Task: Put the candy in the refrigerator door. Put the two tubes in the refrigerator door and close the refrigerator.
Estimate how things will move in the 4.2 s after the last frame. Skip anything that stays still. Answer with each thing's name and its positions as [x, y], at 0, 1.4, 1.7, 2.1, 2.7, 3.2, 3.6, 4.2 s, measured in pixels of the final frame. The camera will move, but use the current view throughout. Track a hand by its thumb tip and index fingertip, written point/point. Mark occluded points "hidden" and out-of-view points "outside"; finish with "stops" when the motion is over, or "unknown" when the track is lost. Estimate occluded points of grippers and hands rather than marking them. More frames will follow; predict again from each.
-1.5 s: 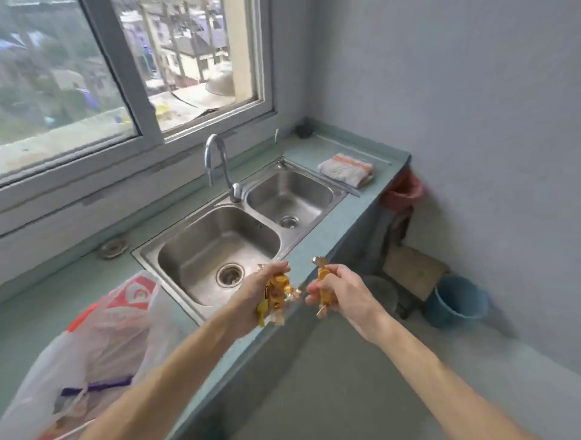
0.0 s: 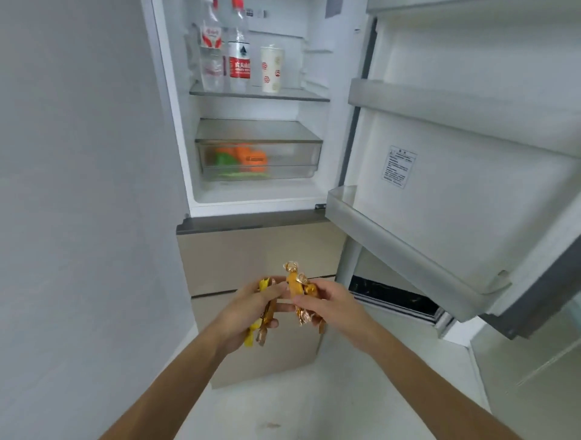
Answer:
bunch of gold-wrapped candies: [287, 299] [378, 207] [382, 218] [371, 215] [371, 215] hidden hidden hidden
left hand: [285, 282]/[292, 280] [378, 204]/[394, 195] [371, 222]/[394, 207] [365, 192]/[371, 192] [248, 199]/[251, 198] [13, 356]/[21, 347] unknown
right hand: [290, 297]/[292, 295] [385, 222]/[387, 219] [391, 227]/[393, 224] [379, 194]/[375, 192] [297, 191]/[292, 184] [138, 277]/[120, 272] unknown

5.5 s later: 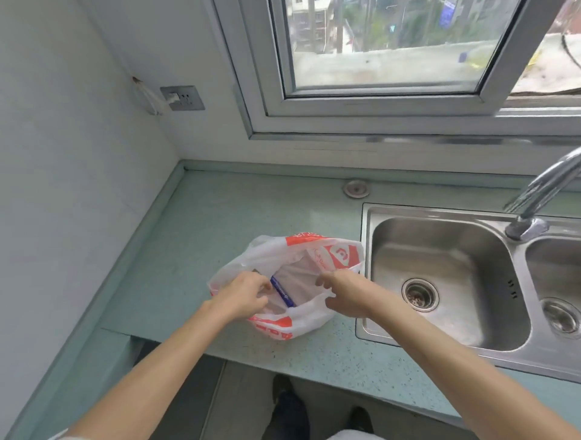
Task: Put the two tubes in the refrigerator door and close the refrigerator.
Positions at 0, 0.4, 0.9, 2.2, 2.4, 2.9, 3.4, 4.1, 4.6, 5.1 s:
yellow tube-shaped candy: hidden [241, 262] hidden [244, 256] [239, 255] [324, 273] outside hidden hidden hidden
light blue tube-shaped candy: hidden hidden hidden hidden [275, 248] [374, 302] outside hidden hidden hidden
white and red plastic bag: [287, 285] [278, 269] [265, 271] [258, 274] [256, 275] [241, 283] hidden hidden hidden hidden
left hand: [262, 297]/[269, 289] [217, 246]/[227, 238] [240, 255]/[246, 257] [239, 258]/[235, 257] [234, 256]/[235, 255] [320, 274]/[320, 284] outside unknown
right hand: [329, 298]/[316, 280] [290, 237]/[280, 222] [264, 235]/[254, 243] [265, 245]/[266, 248] [275, 243]/[270, 244] [359, 315]/[367, 306] unknown

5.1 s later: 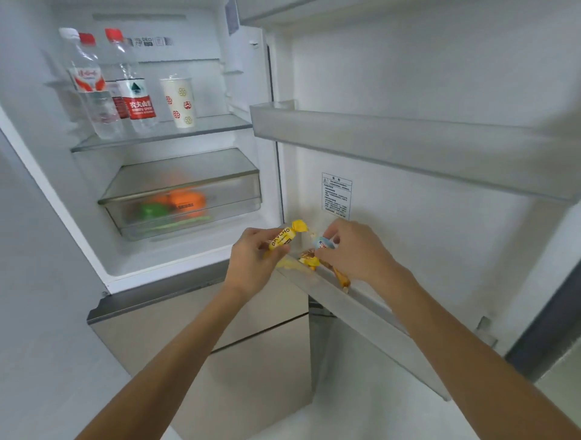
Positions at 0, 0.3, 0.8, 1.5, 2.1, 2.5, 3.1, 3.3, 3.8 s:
yellow tube-shaped candy: [284, 237] [318, 249] [309, 262] [280, 262] [280, 262] hidden hidden hidden hidden
light blue tube-shaped candy: [326, 243] [350, 265] [356, 299] [356, 299] [356, 299] [356, 299] hidden hidden hidden
refrigerator door: [422, 191] [422, 191] [422, 191] [422, 191] [422, 191] [259, 176] [109, 157] [107, 132] [34, 127]
left hand: [286, 245]/[286, 231] [314, 248]/[322, 237] [327, 259]/[334, 258] [310, 318]/[316, 290] [104, 439]/[135, 393] outside outside outside [51, 292]/[35, 255]
right hand: [317, 251]/[324, 241] [350, 266]/[354, 259] [350, 270]/[351, 262] [338, 353]/[330, 333] outside [47, 430]/[66, 347] outside outside outside

